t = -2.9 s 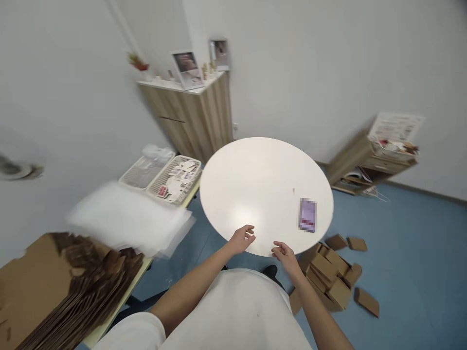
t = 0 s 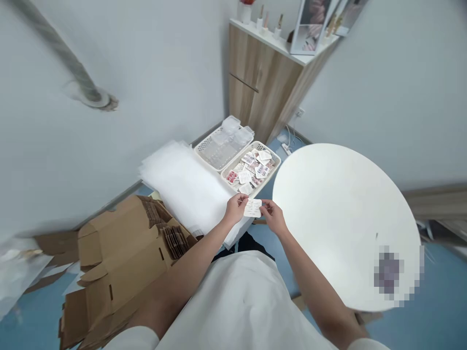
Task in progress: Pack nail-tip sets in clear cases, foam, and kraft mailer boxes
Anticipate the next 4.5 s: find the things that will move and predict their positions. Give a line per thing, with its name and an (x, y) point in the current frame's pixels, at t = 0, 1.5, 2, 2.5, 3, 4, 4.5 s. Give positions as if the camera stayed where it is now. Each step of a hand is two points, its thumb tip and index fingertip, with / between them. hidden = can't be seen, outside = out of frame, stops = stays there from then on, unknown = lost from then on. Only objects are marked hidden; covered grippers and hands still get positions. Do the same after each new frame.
white card of pink nail tips: (253, 208) (354, 246) (360, 253) (348, 245) (313, 220) (289, 205) (289, 194)
left hand: (247, 198)/(248, 198) (352, 248)/(344, 246) (358, 247)/(353, 246) (348, 246)/(346, 230) (304, 225)/(312, 211) (279, 216)/(284, 208) (280, 206)/(282, 197)
right hand: (262, 206)/(259, 201) (350, 263)/(352, 255) (354, 265)/(372, 250) (343, 257)/(354, 242) (311, 232)/(320, 218) (282, 222)/(286, 213) (282, 210)/(285, 201)

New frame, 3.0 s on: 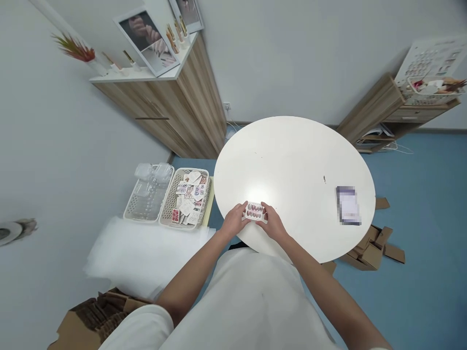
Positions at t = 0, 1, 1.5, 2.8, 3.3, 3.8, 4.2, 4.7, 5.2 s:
white card of pink nail tips: (255, 211) (236, 208) (232, 197) stops
left hand: (250, 221)/(250, 203) (231, 225)/(234, 213) (230, 214)/(229, 203) (236, 229)/(233, 215) (235, 251)/(232, 238) (190, 268)/(188, 256) (172, 254)/(170, 243) (149, 216)/(145, 210) (144, 200)/(140, 193)
right hand: (258, 222)/(261, 204) (238, 227)/(238, 216) (233, 216)/(234, 205) (249, 235)/(244, 220) (250, 253)/(241, 243) (203, 261)/(195, 255) (182, 241)/(177, 235) (153, 208)/(153, 202) (148, 199)/(148, 190)

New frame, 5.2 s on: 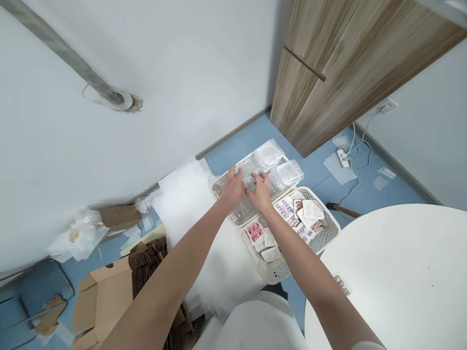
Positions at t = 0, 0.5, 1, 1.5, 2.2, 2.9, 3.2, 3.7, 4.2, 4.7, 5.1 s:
clear hinged plastic case: (248, 180) (247, 183) (249, 251) outside outside outside outside outside outside outside outside
left hand: (242, 182)/(243, 168) (241, 188)/(240, 179) (237, 255)/(230, 230) outside outside outside outside outside outside outside outside
right hand: (248, 187)/(253, 174) (248, 193)/(254, 180) (271, 262)/(267, 252) outside outside outside outside outside outside outside outside

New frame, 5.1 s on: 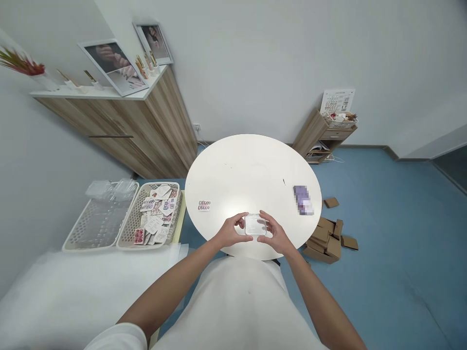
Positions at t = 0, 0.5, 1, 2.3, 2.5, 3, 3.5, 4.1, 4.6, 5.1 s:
clear hinged plastic case: (255, 225) (253, 224) (251, 223) (251, 226) (254, 227) (253, 223) (255, 214) stops
left hand: (252, 239)/(251, 215) (249, 239)/(248, 213) (246, 238)/(244, 212) (246, 237)/(246, 231) (248, 236)/(247, 230) (247, 237)/(243, 230) (251, 232)/(247, 222) (251, 234)/(246, 224) (220, 224)/(220, 216) (202, 216)/(201, 201)
right hand: (259, 240)/(261, 215) (256, 239)/(257, 216) (253, 237)/(255, 216) (262, 234)/(261, 229) (262, 237)/(262, 231) (260, 237)/(262, 230) (261, 230)/(260, 221) (263, 229)/(262, 220) (248, 221)/(248, 212) (210, 215)/(212, 203)

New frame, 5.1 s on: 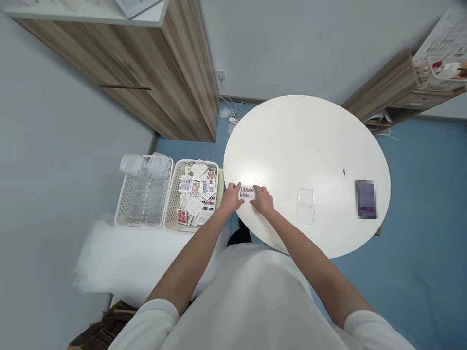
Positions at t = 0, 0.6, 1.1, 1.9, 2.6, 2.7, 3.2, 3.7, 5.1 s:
white card of pink nail tips: (247, 193) (250, 197) (287, 211) (305, 214) (305, 216) (306, 217) (325, 228) (349, 243) (339, 237)
clear hinged plastic case: (305, 206) (305, 206) (305, 206) (305, 206) (306, 207) (306, 209) (324, 217) (347, 232) (338, 236)
left hand: (243, 202)/(241, 185) (245, 202)/(246, 188) (279, 219)/(282, 201) (298, 223)/(300, 206) (302, 221)/(293, 207) (304, 221)/(296, 210) (323, 228)/(314, 218) (346, 240)/(338, 228) (332, 233)/(327, 225)
right hand: (252, 202)/(253, 189) (256, 206)/(257, 189) (290, 221)/(292, 202) (308, 224)/(308, 208) (308, 225)/(310, 209) (311, 226)/(310, 210) (334, 237)/(329, 218) (367, 234)/(349, 222) (354, 246)/(345, 231)

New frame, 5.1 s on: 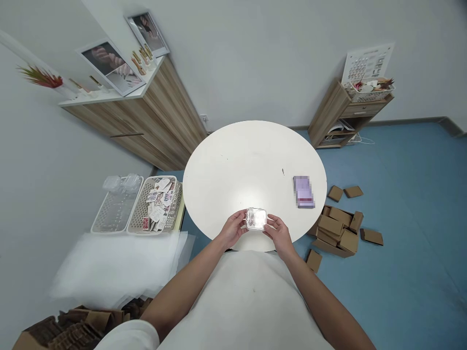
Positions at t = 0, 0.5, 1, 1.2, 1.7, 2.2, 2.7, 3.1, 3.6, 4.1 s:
white card of pink nail tips: (255, 220) (255, 222) (244, 214) (230, 213) (194, 202) (193, 192) stops
clear hinged plastic case: (255, 219) (255, 221) (244, 214) (230, 213) (193, 201) (193, 191) stops
left hand: (245, 215)/(249, 212) (249, 224)/(251, 222) (236, 218)/(237, 215) (220, 218)/(223, 211) (185, 205)/(189, 201) (185, 196)/(188, 194) (189, 201)/(185, 194) (192, 218)/(193, 213) (171, 256)/(173, 253) (142, 294)/(144, 286)
right hand: (266, 225)/(268, 217) (263, 226)/(265, 220) (249, 220)/(254, 215) (235, 218)/(240, 214) (197, 209)/(203, 200) (195, 202)/(202, 191) (195, 203)/(202, 190) (199, 217)/(204, 203) (199, 244)/(199, 239) (160, 286)/(162, 280)

